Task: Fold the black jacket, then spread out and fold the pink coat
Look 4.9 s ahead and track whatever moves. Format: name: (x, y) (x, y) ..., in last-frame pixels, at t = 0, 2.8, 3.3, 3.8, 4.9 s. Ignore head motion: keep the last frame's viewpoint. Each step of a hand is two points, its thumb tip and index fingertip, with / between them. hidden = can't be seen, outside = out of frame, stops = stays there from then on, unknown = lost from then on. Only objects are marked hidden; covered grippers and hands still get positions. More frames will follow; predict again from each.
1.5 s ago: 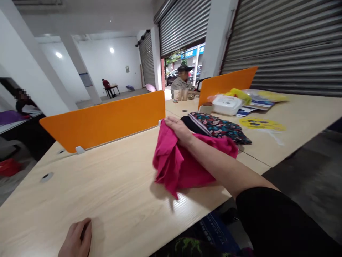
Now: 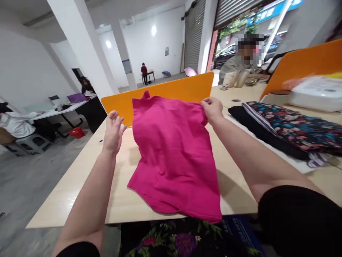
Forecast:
pink coat: (175, 156) (167, 154) (167, 163) (160, 167) (168, 180)
right hand: (204, 101)/(202, 104) (191, 180)/(192, 167) (203, 201)/(198, 190) (151, 211)/(151, 203) (171, 189)/(167, 180)

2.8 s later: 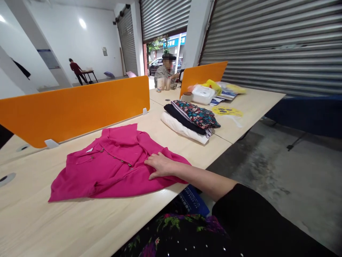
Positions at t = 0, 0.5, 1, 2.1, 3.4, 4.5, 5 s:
pink coat: (120, 163) (123, 174) (113, 184) (128, 191) (122, 186) (126, 196) (121, 196)
right hand: (149, 180)/(147, 167) (161, 194)/(156, 186) (110, 248)/(109, 236) (132, 200)/(126, 192) (117, 129)/(115, 132) (151, 152)/(151, 155) (113, 171)/(114, 165)

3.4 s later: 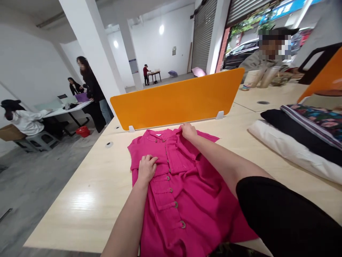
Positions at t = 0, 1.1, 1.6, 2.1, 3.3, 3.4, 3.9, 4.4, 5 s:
pink coat: (179, 187) (183, 200) (179, 197) (182, 193) (183, 184) stops
left hand: (155, 163)/(157, 159) (145, 151)/(148, 150) unknown
right hand: (184, 127)/(180, 128) (228, 167)/(225, 170) (175, 168)/(175, 163) (259, 130)/(259, 129) (176, 144)/(179, 138) (175, 144)/(178, 138) (168, 140)/(171, 138) (167, 133)/(169, 134) (171, 138)/(175, 134)

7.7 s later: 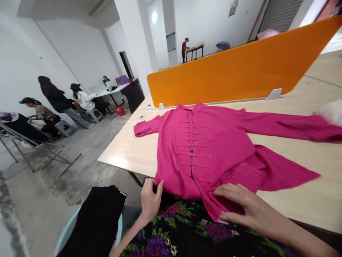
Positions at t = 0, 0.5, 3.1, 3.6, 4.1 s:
left hand: (162, 182)/(159, 185) (161, 185)/(161, 184) (203, 156)/(188, 163) (204, 155)/(191, 160) (209, 168)/(198, 162)
right hand: (218, 213)/(211, 196) (220, 207)/(226, 214) (251, 224)/(250, 228) (283, 245)/(279, 255) (274, 242)/(262, 234)

